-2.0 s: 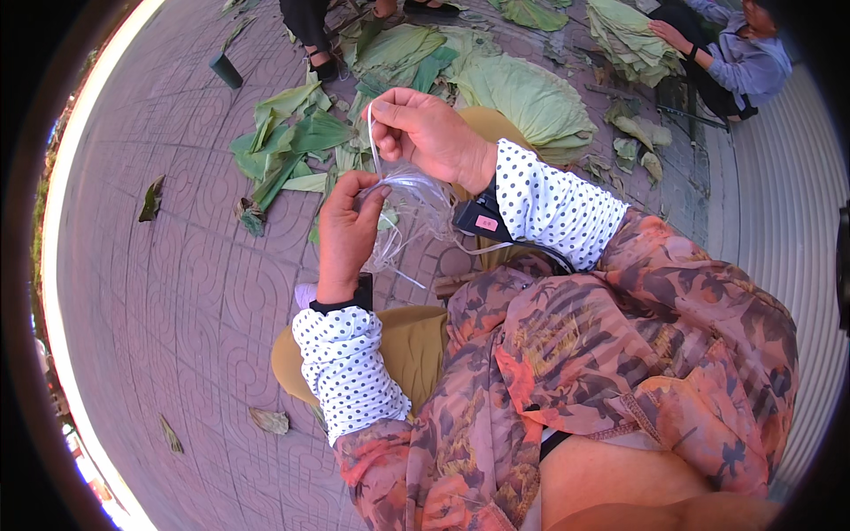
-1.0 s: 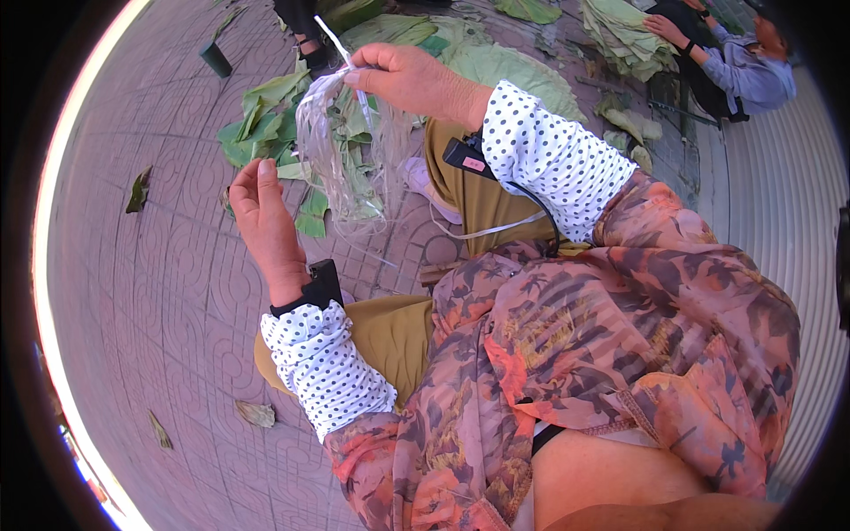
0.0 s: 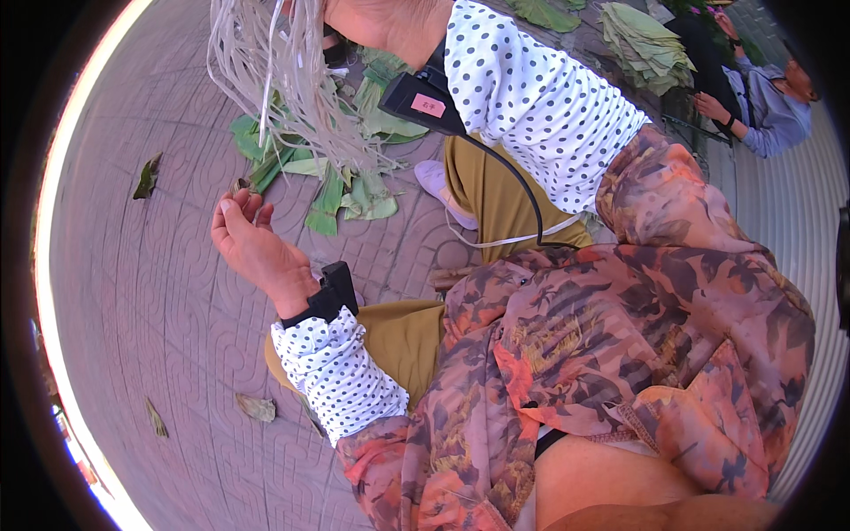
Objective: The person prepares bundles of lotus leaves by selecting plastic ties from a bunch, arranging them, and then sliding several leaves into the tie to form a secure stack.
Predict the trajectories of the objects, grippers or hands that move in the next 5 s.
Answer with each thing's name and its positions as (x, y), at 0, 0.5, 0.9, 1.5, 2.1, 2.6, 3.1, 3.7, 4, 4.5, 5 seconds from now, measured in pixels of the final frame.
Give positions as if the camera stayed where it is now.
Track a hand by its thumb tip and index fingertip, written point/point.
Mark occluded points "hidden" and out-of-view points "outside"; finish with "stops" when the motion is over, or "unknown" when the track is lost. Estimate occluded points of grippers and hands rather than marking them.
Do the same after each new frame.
bunch of white plastic ties: (286, 73) (343, 131) stops
single white plastic tie: (511, 240) (511, 240) (589, 195) (564, 86) (657, 106) (729, 89) (696, 97) (737, 107) (733, 99) (691, 125) (666, 151)
left hand: (227, 202)/(232, 195) (237, 188)/(241, 181) (451, 184)/(452, 176) (376, 94)/(382, 92) (504, 72)/(465, 60) (497, 6)/(466, 1) (631, 64)/(620, 61) (587, 113)/(576, 95) (593, 129)/(578, 100) (541, 167)/(538, 157) (526, 194)/(516, 177)
right hand: outside (438, 35)/(429, 25) (593, 132)/(581, 126) (634, 123)/(623, 116) (636, 124)/(624, 117) (719, 88)/(716, 85) (703, 102)/(700, 86) (645, 110)/(634, 102) (617, 112)/(606, 104) (596, 151)/(579, 147) (563, 178)/(553, 168)

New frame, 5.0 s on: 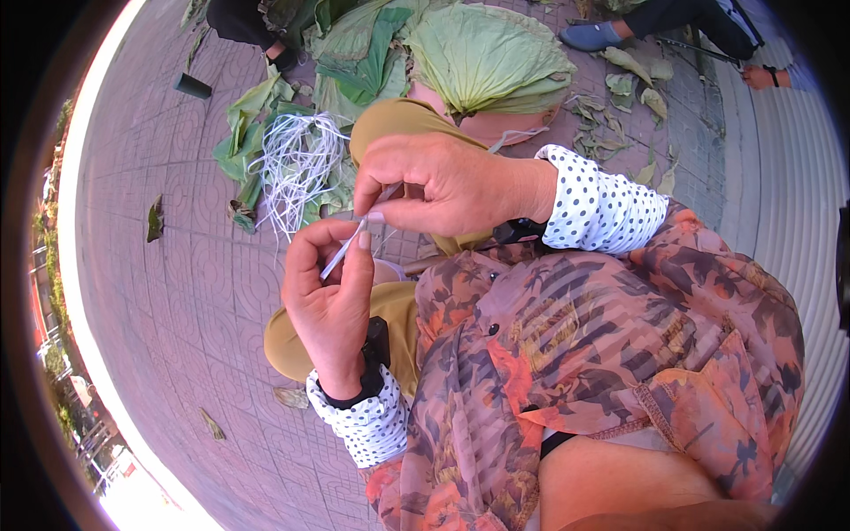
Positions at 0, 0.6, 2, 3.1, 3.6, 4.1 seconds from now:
left hand: (362, 239)/(348, 228) (375, 239)/(364, 230) (370, 251)/(365, 243) (343, 246)/(354, 245) (366, 249)/(360, 245) (351, 255)/(351, 252)
right hand: (385, 218)/(374, 211) (388, 226)/(381, 220) (379, 222)/(377, 223) (385, 243)/(379, 232) (383, 241)/(384, 234) (384, 231)/(379, 230)

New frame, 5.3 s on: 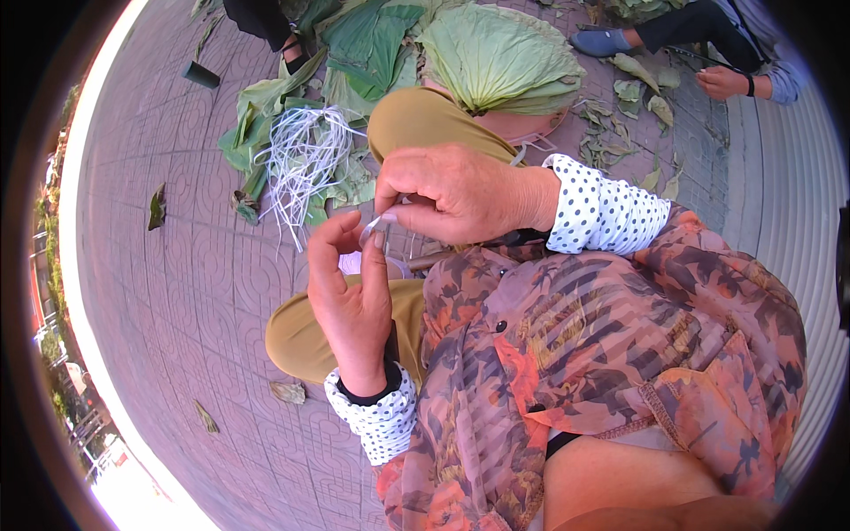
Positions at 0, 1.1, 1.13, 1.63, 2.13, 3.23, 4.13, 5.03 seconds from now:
single white plastic tie: (373, 226) (376, 236) (374, 235) (356, 290) (483, 179) (453, 225) hidden outside
left hand: (372, 238)/(353, 219) (356, 244)/(360, 238) (355, 244)/(359, 238) (331, 318)/(307, 309) (459, 530)/(421, 528) (463, 505)/(435, 515) outside outside
right hand: (400, 216)/(390, 205) (392, 223)/(396, 221) (390, 223)/(394, 222) (403, 252)/(397, 238) (613, 473)/(593, 464) (590, 460)/(566, 455) outside outside

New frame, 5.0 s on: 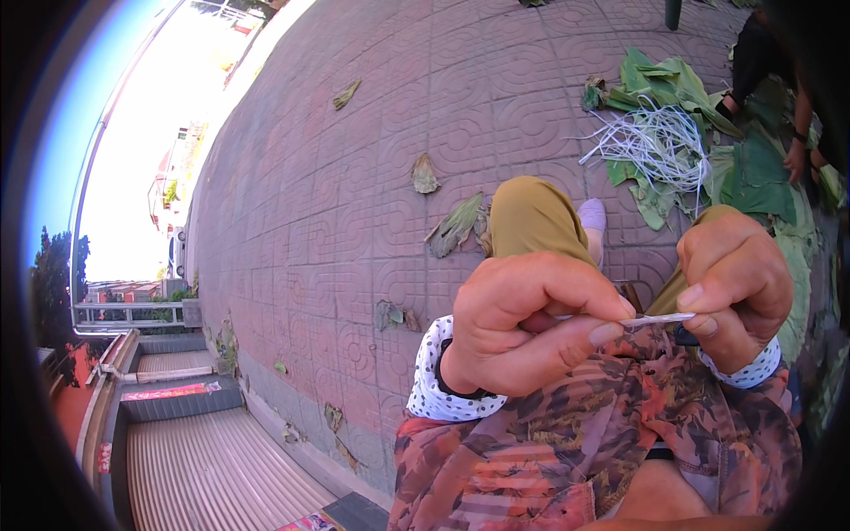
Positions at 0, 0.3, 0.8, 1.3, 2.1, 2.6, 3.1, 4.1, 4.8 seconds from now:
single white plastic tie: (657, 320) (664, 306) (676, 231) (630, 106) (627, 0) (473, 76) outside hidden hidden
stack of folded lotus leaves: (796, 272) (796, 272) (796, 272) (796, 272) (796, 272) (796, 272) (796, 272) (796, 272) (823, 276)
left hand: (603, 338)/(608, 309) (621, 321)/(622, 296) (628, 249)/(626, 235) (444, 114)/(449, 119) (269, 37)/(270, 46) (216, 37)/(222, 45) outside (777, 119)/(771, 110) (805, 245)/(796, 247)
right hand: (671, 319)/(688, 300) (686, 309)/(699, 294) (723, 221)/(721, 213) (803, 167)/(795, 167) (820, 149)/(817, 151) unknown

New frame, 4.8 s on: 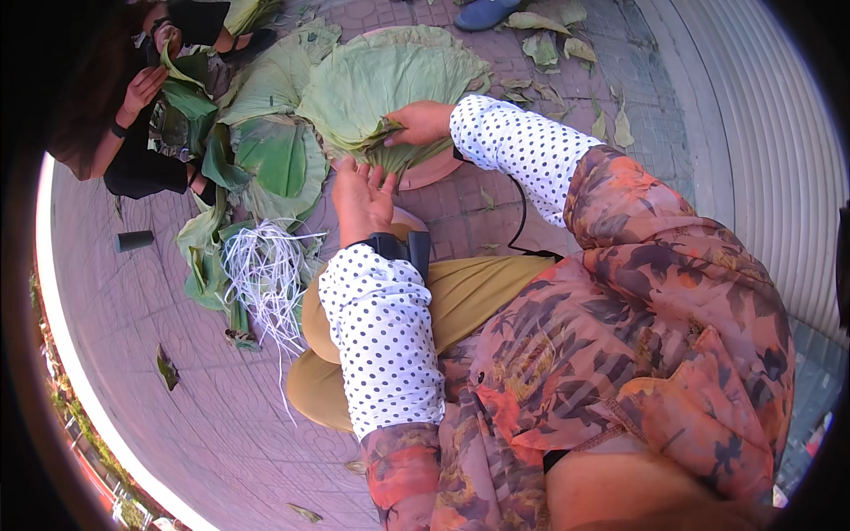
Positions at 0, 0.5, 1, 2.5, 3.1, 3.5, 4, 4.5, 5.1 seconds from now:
left hand: (349, 160)/(359, 162) (367, 150)/(368, 143) (373, 153)/(374, 149) (380, 151)/(379, 138) (377, 150)/(368, 143) (381, 145)/(368, 139) (370, 137)/(378, 136) (350, 154)/(370, 170) (344, 132)/(366, 134)
right hand: (388, 146)/(385, 127) (400, 146)/(382, 126) (412, 162)/(387, 135) (397, 150)/(384, 131) (397, 129)/(391, 106) (400, 146)/(387, 115) (400, 144)/(392, 116) (404, 131)/(399, 105) (403, 137)/(395, 106)

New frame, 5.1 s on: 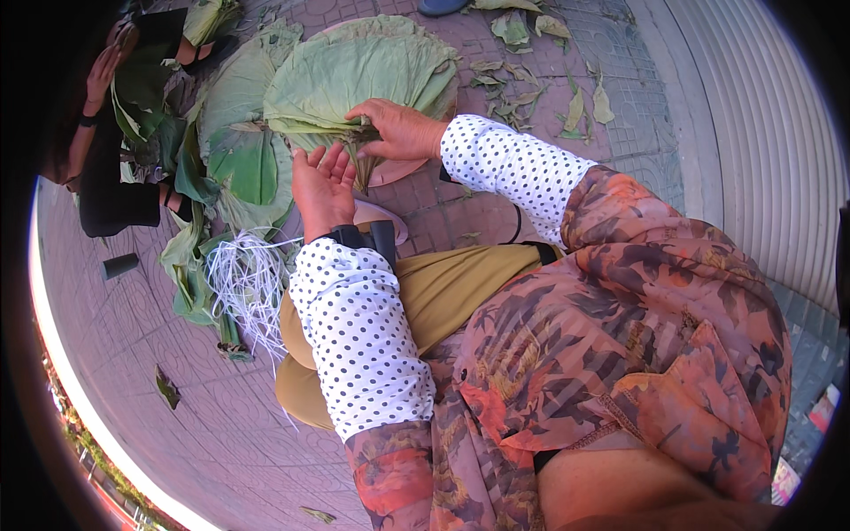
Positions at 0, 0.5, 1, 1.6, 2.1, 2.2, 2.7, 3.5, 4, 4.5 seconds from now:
left hand: (298, 151)/(323, 148) (301, 158)/(326, 165) (310, 162)/(340, 176) (295, 150)/(329, 148) (294, 150)/(331, 147) (295, 147)/(329, 146) (315, 149)/(348, 161) (307, 150)/(335, 158) (307, 139)/(337, 143) (301, 108)/(333, 106)
right hand: (359, 149)/(347, 117) (361, 145)/(353, 115) (364, 138)/(356, 107) (360, 136)/(357, 102) (367, 146)/(353, 113) (368, 143)/(351, 110) (368, 139)/(356, 104) (368, 133)/(362, 96) (364, 129)/(367, 98) (371, 134)/(358, 109)

